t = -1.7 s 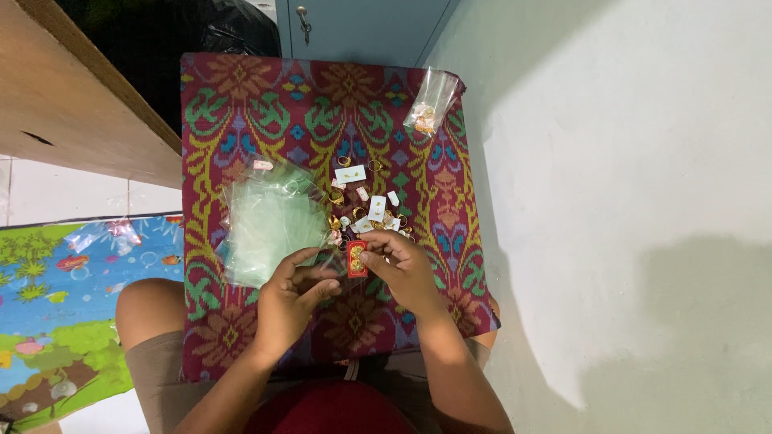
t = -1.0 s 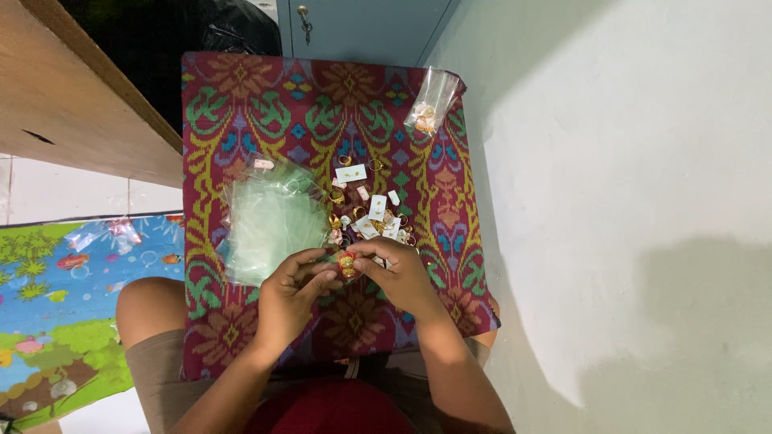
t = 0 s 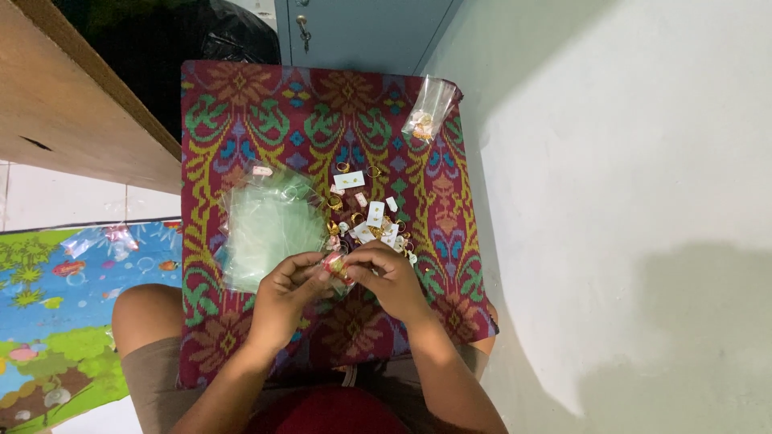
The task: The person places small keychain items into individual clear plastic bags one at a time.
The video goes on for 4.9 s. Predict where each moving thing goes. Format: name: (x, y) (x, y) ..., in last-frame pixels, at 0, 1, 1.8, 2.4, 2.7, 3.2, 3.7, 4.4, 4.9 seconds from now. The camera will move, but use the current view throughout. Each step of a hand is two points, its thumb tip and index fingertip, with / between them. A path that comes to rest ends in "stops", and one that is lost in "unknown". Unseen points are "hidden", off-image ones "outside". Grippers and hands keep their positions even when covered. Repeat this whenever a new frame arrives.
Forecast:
left hand: (325, 272)/(322, 255) (305, 266)/(317, 257) (322, 270)/(332, 250) (326, 268)/(334, 251) (322, 272)/(331, 257) (323, 277)/(325, 261) (331, 281)/(329, 259) (327, 270)/(333, 257) (326, 270)/(333, 257)
right hand: (351, 265)/(344, 258) (344, 279)/(348, 262) (342, 283)/(345, 274) (343, 287)/(350, 282) (340, 285)/(343, 281) (341, 284)/(338, 276) stops

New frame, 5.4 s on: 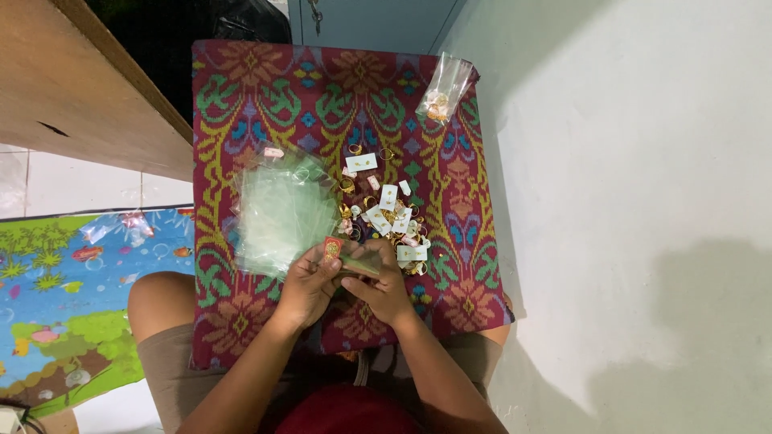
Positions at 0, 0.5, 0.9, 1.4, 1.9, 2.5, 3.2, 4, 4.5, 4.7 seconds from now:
right hand: (344, 277)/(349, 262) (352, 275)/(344, 256) (340, 278)/(339, 254) (347, 276)/(361, 229) (344, 277)/(352, 232) (341, 279)/(345, 240) (338, 278)/(334, 250) (336, 277)/(336, 239) (372, 258)/(377, 256) (359, 259)/(373, 218)

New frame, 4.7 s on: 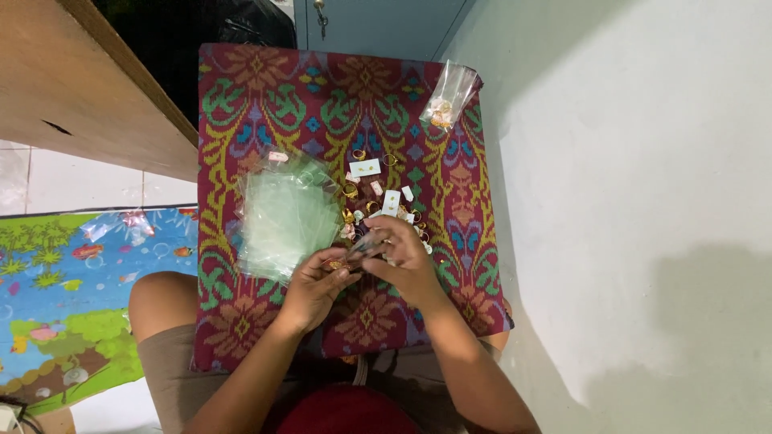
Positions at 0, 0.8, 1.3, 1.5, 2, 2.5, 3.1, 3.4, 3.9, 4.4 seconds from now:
red card with gold jewelry: (334, 264) (423, 163) (432, 133) (431, 134) (430, 133) (435, 147) (438, 170) stops
small clear plastic bag: (361, 247) (435, 151) (441, 117) (440, 117) (439, 110) (442, 123) (449, 146) stops
bunch of filled clear bags: (449, 96) (449, 96) (449, 96) (448, 92) (446, 91) (447, 103) (457, 127) stops
pile of gold jewelry and white tags: (381, 210) (381, 210) (381, 210) (381, 210) (381, 210) (381, 210) (381, 210) (381, 210) (381, 222) (379, 227)
left hand: (345, 271)/(345, 252) (341, 268)/(340, 251) (340, 267)/(342, 252) (340, 267)/(342, 252) (338, 268)/(343, 253) (339, 269)/(345, 254) (340, 270)/(343, 255) (343, 273)/(346, 258) (359, 284)/(362, 275) (362, 285)/(365, 278)
right hand: (361, 263)/(376, 222) (438, 156)/(439, 152) (445, 116)/(466, 104) (439, 121)/(472, 91) (423, 117)/(473, 67) (426, 121)/(477, 72) (433, 138)/(492, 102) (459, 151)/(519, 129) (365, 254)/(377, 214) (398, 226)/(398, 214)

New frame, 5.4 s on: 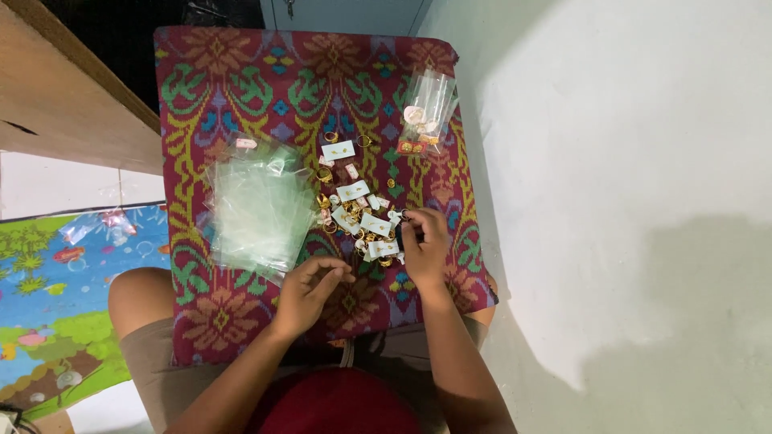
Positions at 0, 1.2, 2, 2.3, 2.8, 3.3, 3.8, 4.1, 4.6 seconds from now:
small clear plastic bag: hidden hidden (229, 237) (206, 236) (336, 271) (341, 276) (339, 279) (337, 279) (335, 275)
small gold ring: hidden hidden hidden (393, 212) (369, 240) (350, 250) stops
left hand: (339, 269)/(347, 266) (267, 254)/(266, 244) (239, 244)/(212, 227) (204, 245)/(199, 242) (329, 264)/(333, 257) (331, 260)/(337, 255) (335, 265)/(335, 262) (337, 264)/(334, 259) (336, 261)/(314, 239)
right hand: (413, 220)/(407, 212) (363, 222)/(383, 183) (377, 213)/(379, 198) (388, 217)/(395, 204) (373, 251)/(371, 247) (349, 253)/(347, 247) (354, 250)/(349, 240) (352, 249)/(341, 244) (357, 246)/(345, 237)

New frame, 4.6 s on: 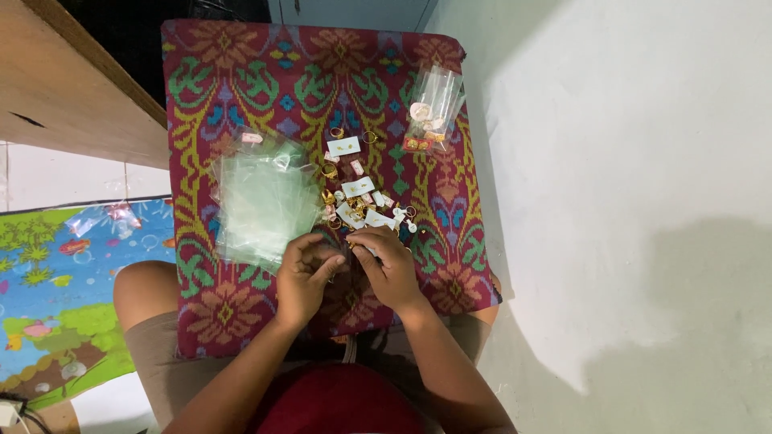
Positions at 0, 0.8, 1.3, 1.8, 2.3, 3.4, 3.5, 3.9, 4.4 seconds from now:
small clear plastic bag: (339, 271) (338, 270) (340, 270) (342, 272) (342, 263) (347, 264) (348, 262) (354, 258) (362, 255)
left hand: (340, 258)/(318, 236) (344, 263)/(323, 233) (342, 262)/(323, 235) (342, 262)/(324, 234) (340, 261)/(327, 235) (343, 263)/(330, 236) (345, 263)/(332, 236) (346, 256)/(337, 232) (349, 259)/(349, 253)
right hand: (361, 243)/(349, 234) (340, 247)/(336, 241) (344, 247)/(335, 235) (343, 249)/(339, 246) (355, 239)/(347, 231) (349, 254)/(349, 247) (352, 253)/(351, 246) (353, 240)/(353, 235) (358, 239)/(361, 233)

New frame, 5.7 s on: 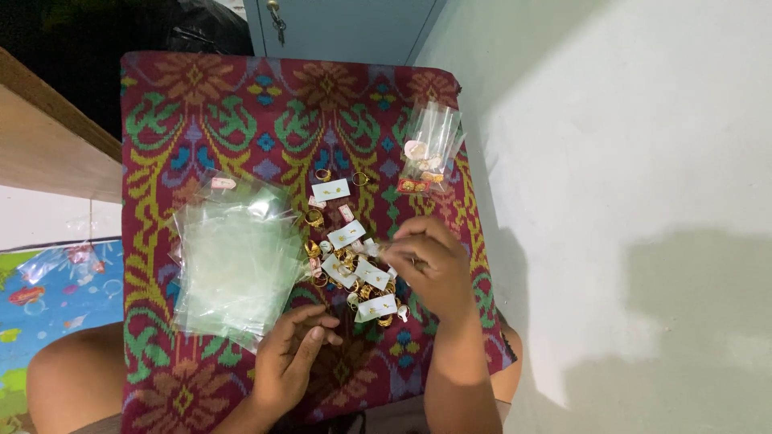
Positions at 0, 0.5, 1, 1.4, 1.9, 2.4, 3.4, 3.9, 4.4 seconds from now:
small clear plastic bag: (390, 251) (432, 192) (430, 169) stops
small gold ring: hidden (424, 208) (417, 195) stops
stack of empty clear bags: (238, 262) (238, 262) (238, 262) (240, 263) (252, 218) (253, 213) stops
pile of gold jewelry and white tags: (356, 263) (356, 263) (356, 263) (355, 265) (334, 233) (321, 224) stops
small clear plastic bag: hidden hidden hidden hidden hidden hidden (247, 211) (261, 218) (257, 212)
left hand: (318, 334)/(320, 311) (328, 335)/(329, 316) (317, 365)/(320, 349) (281, 357)/(211, 302) (289, 285)/(232, 227) (274, 194)/(251, 175) (264, 187)/(265, 184) (272, 195)/(267, 184) (273, 192)/(249, 173)
right hand: (383, 254)/(390, 250) (432, 211)/(429, 199) (428, 184)/(442, 147) (347, 347)/(356, 282) (317, 254)/(320, 218) (327, 211)/(323, 196) (349, 189)/(343, 184) (350, 192)/(344, 189) (296, 227)/(308, 220)

